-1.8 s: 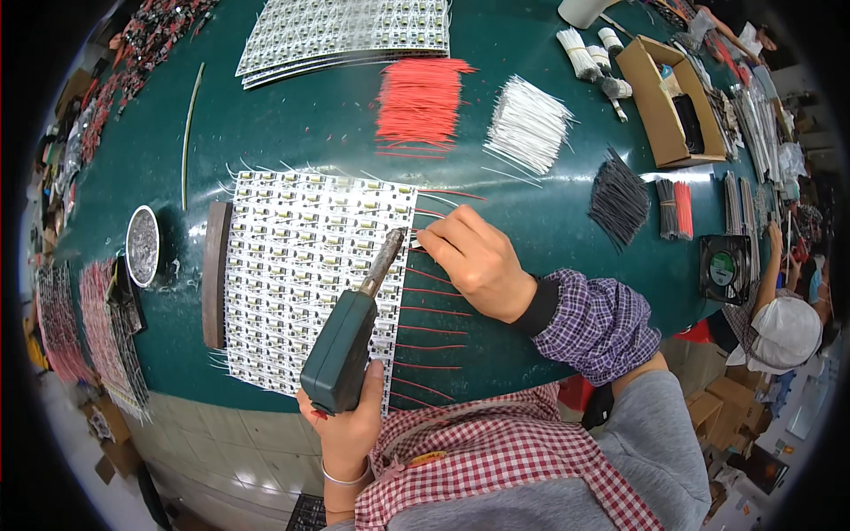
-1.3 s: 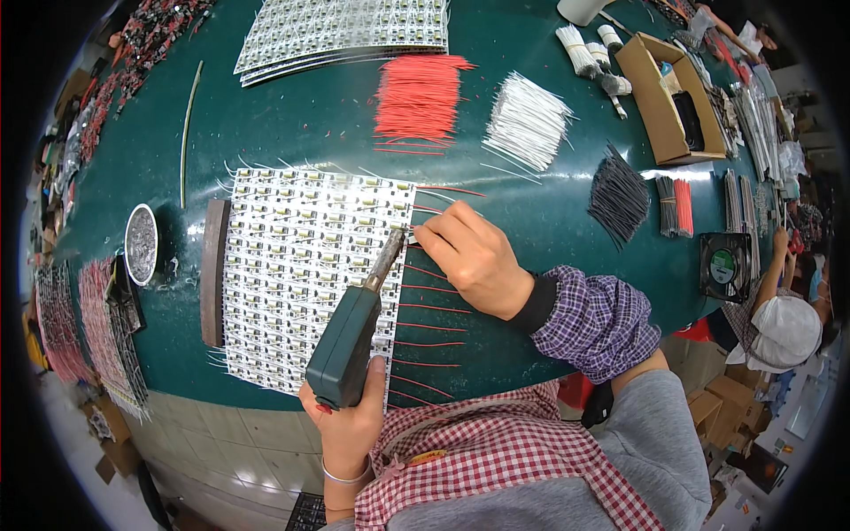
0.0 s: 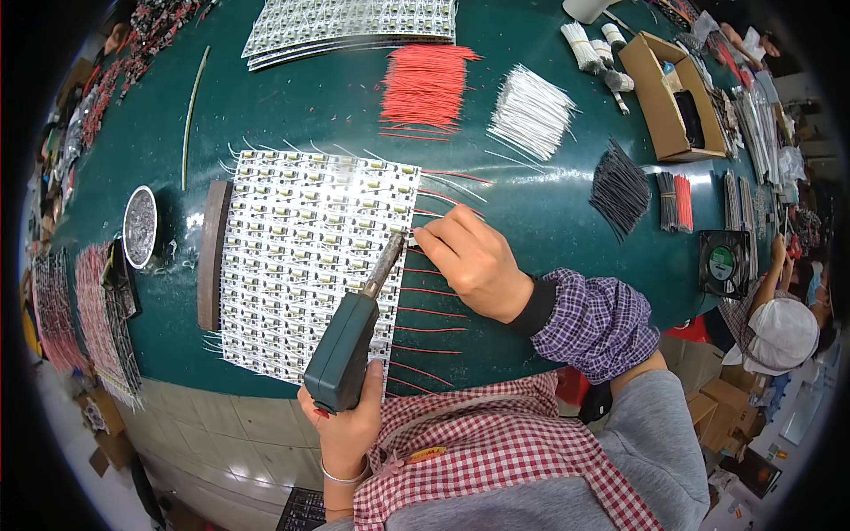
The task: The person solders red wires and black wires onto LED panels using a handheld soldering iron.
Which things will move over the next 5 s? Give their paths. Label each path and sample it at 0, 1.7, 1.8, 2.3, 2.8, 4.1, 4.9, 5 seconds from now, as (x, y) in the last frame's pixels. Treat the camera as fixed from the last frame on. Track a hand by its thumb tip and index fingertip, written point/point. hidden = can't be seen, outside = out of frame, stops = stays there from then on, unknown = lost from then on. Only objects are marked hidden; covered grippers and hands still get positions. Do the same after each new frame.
green soldering gun: (348, 339) (335, 345) (335, 347) (337, 358) (347, 356) (342, 374) (338, 378) (337, 381)
small bunch of white wires: (412, 242) (414, 241) (414, 242) (411, 263) (412, 261) (408, 280) stops
left hand: (378, 368)/(354, 353) (357, 369)/(337, 349) (357, 370)/(336, 349) (359, 383)/(334, 359) (367, 382)/(348, 366) (360, 398)/(341, 377) (372, 398)/(354, 389) (369, 398)/(351, 391)
right hand: (439, 256)/(422, 230) (438, 255)/(423, 231) (438, 255)/(423, 231) (438, 275)/(423, 253) (436, 273)/(421, 252) (433, 293)/(420, 273) stops

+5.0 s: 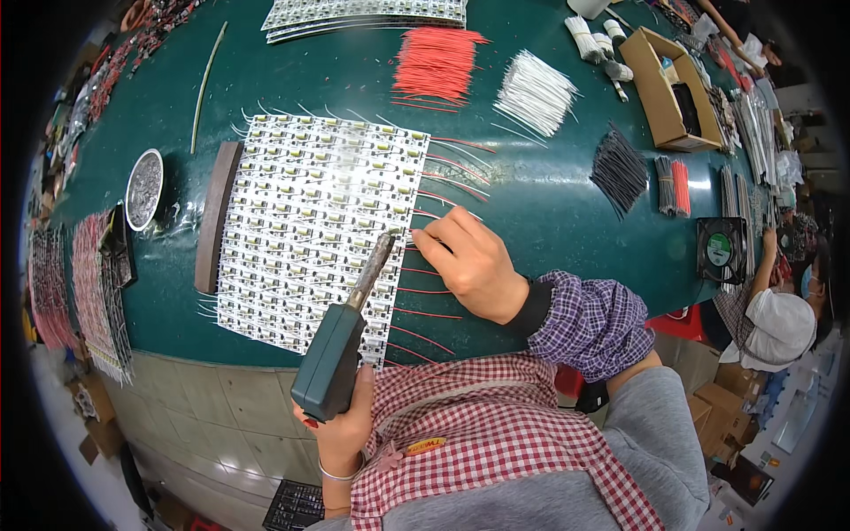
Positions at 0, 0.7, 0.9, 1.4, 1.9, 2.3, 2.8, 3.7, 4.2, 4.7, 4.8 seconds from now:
green soldering gun: (335, 349) (343, 358) (344, 358) (334, 366) (336, 376) (343, 373) (335, 379) stops
small bunch of white wires: (410, 243) (409, 259) (408, 259) (409, 259) (405, 277) (404, 278) (404, 278) (403, 275) (409, 281) (404, 269) (403, 267)
left hand: (366, 368)/(348, 362) (370, 380)/(353, 371) (373, 380)/(355, 371) (362, 385)/(344, 371) (365, 394)/(346, 382) (371, 394)/(356, 386) (359, 399)/(342, 382) (362, 397)/(337, 375) (366, 397)/(349, 388) stops
right hand: (436, 256)/(425, 234) (432, 273)/(420, 252) (432, 273)/(420, 252) (431, 273)/(417, 251) (429, 293)/(416, 274) (428, 291)/(415, 273) (428, 292)/(415, 271) (425, 284)/(415, 268) (430, 284)/(418, 267) (415, 280)/(417, 265) (416, 278)/(419, 264)

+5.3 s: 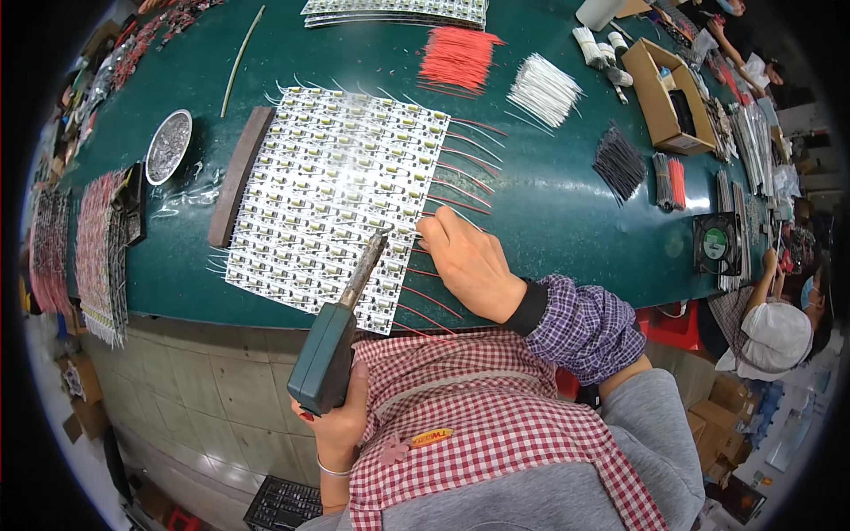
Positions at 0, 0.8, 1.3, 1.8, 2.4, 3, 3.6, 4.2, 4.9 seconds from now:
green soldering gun: (328, 345) (353, 341) (348, 343) (327, 346) (320, 348) (333, 341) (347, 336) (332, 344) (335, 357)
small bunch of white wires: (416, 235) (451, 207) (500, 208) (517, 202) (501, 203) (419, 239) (416, 241) (416, 239) (413, 257)
left hand: (360, 364)/(342, 355) (373, 365)/(353, 349) (374, 367)/(351, 355) (351, 366)/(326, 345) (349, 368)/(325, 348) (361, 364)/(343, 351) (368, 362)/(345, 340) (362, 365)/(345, 353) (363, 376)/(346, 366)
right hand: (428, 248)/(429, 234) (460, 215)/(462, 212) (525, 204)/(506, 213) (541, 207)/(530, 197) (529, 219)/(532, 217) (440, 248)/(430, 238) (440, 257)/(428, 241) (439, 253)/(427, 239) (435, 275)/(424, 261)

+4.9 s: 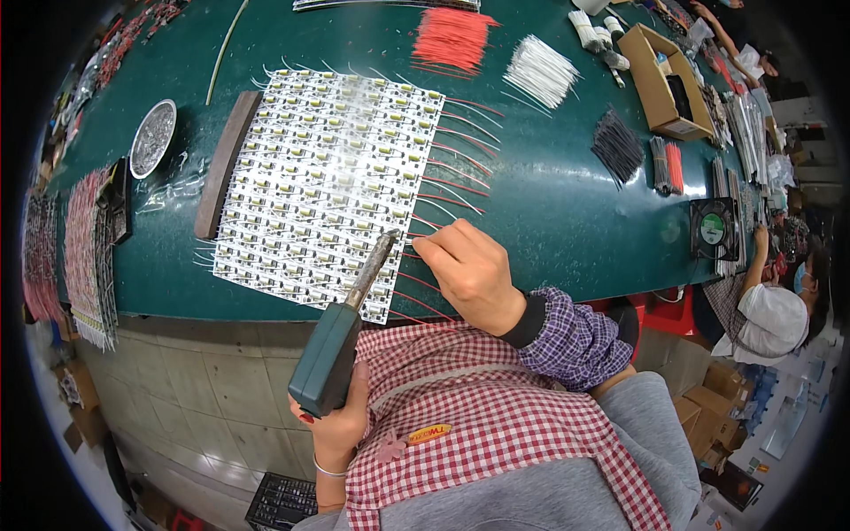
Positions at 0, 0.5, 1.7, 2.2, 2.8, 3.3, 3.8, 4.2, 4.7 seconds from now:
green soldering gun: (332, 346) (341, 342) (330, 361) (339, 360) (328, 369) (333, 376) (337, 374) (330, 381) (331, 390)
small bunch of white wires: (412, 240) (408, 242) (406, 256) (404, 258) (403, 257) (400, 276) (399, 274) (399, 273) (397, 290)
left hand: (362, 366)/(343, 356) (370, 369)/(347, 357) (362, 380)/(344, 371) (368, 385)/(349, 373) (359, 389)/(342, 380) (360, 395)/(343, 387) (363, 395)/(349, 390) (358, 398)/(341, 390) (359, 406)/(343, 397)
right hand: (435, 259)/(424, 244) (429, 258)/(423, 247) (430, 272)/(420, 260) (427, 274)/(417, 261) (427, 272)/(417, 260) (423, 291)/(413, 279) (422, 289)/(413, 278) (423, 289)/(413, 278) (420, 302)/(412, 297)

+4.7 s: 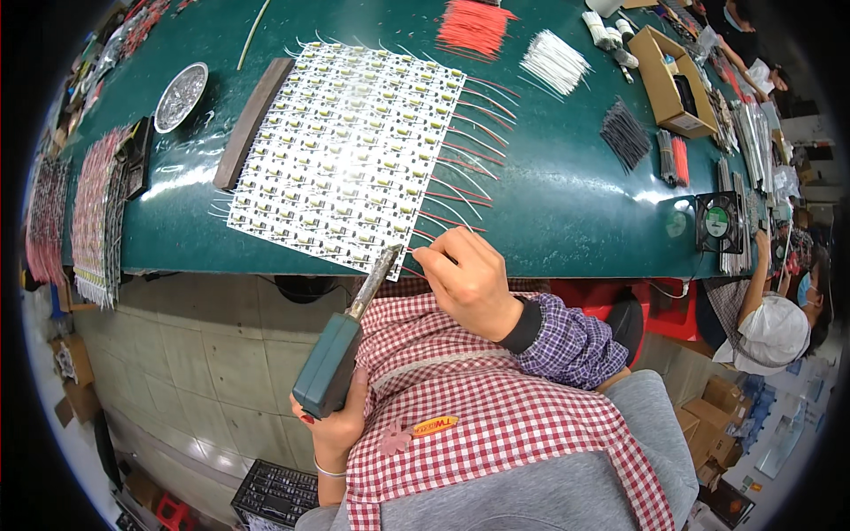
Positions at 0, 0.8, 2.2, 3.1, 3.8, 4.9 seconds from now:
green soldering gun: (333, 354) (326, 358) (318, 360) (340, 375) (310, 347) (312, 282)
small bunch of white wires: (410, 251) (410, 250) (416, 254) (413, 273) hidden hidden
left hand: (362, 373)/(345, 364) (351, 376)/(333, 357) (350, 378)/(327, 358) (362, 393)/(344, 378) (348, 361)/(317, 332) (355, 304)/(323, 274)
right hand: (432, 265)/(425, 258) (432, 266)/(425, 259) (433, 257)/(436, 252) (417, 278)/(424, 275) (433, 266)/(443, 260) (626, 136)/(631, 134)

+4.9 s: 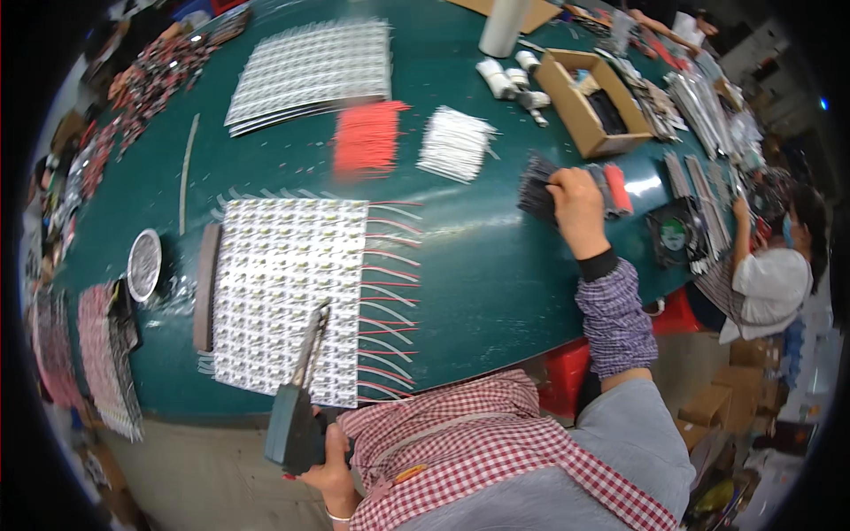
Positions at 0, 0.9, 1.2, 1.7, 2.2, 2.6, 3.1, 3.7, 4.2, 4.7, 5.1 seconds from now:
green soldering gun: (294, 417) (319, 406) (310, 401) (263, 386) (295, 305) (315, 294) (325, 290) (314, 302) (301, 318) (316, 320) (319, 312)
small bunch of black wires: hidden (551, 173) (489, 163) (411, 202) (372, 222) (371, 221) (370, 220) (369, 221) (373, 221) (369, 237) (368, 237)
left hand: (331, 428)/(301, 409) (353, 420)/(331, 409) (341, 417)/(315, 401) (307, 400)/(266, 371) (324, 332)/(294, 305) (340, 318)/(321, 304) (342, 313)/(333, 309) (343, 327)/(322, 313) (326, 338)/(305, 319) (346, 345)/(319, 332) (343, 331)/(330, 324)
right hand: (551, 187)/(555, 184) (565, 177)/(559, 167) (507, 197)/(501, 194) (439, 205)/(429, 203) (391, 227)/(377, 217) (393, 229)/(378, 216) (391, 229)/(377, 215) (391, 228)/(379, 214) (393, 230)/(380, 215) (391, 244)/(377, 230) (389, 243)/(377, 230)

